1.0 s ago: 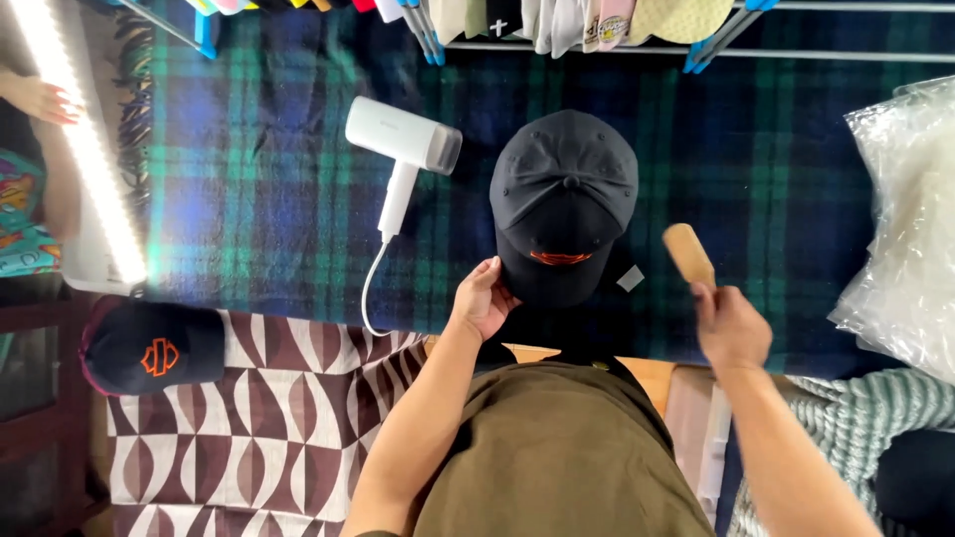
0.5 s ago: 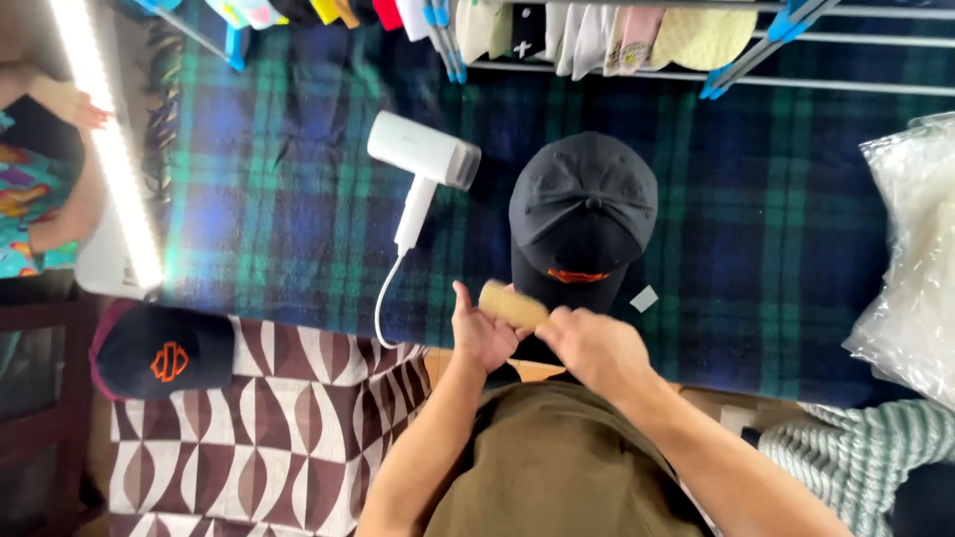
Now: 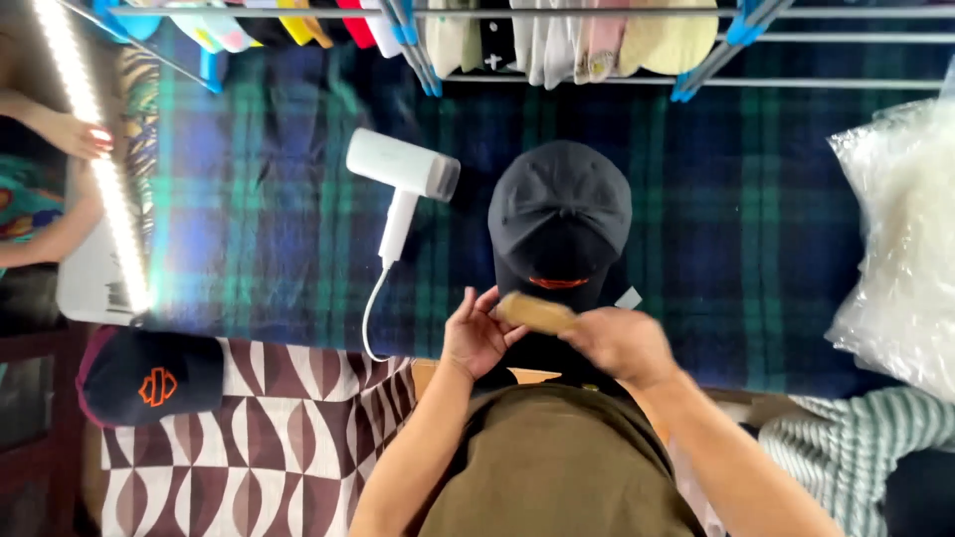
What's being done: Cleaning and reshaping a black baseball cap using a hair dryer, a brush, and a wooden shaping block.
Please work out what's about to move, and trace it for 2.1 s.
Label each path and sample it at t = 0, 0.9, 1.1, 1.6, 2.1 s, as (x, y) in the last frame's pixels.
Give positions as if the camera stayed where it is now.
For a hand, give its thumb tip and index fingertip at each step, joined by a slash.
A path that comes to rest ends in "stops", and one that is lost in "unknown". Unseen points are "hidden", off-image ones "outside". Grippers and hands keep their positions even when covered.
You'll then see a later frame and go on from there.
wooden bristle brush: (543, 316) (713, 235) (579, 309) (640, 221) (677, 227)
left hand: (464, 282)/(498, 283) (496, 286)/(500, 290) stops
right hand: (564, 334)/(596, 333) (672, 276)/(690, 290) (607, 324)/(633, 324) (659, 267)/(663, 284) (682, 266)/(668, 288)

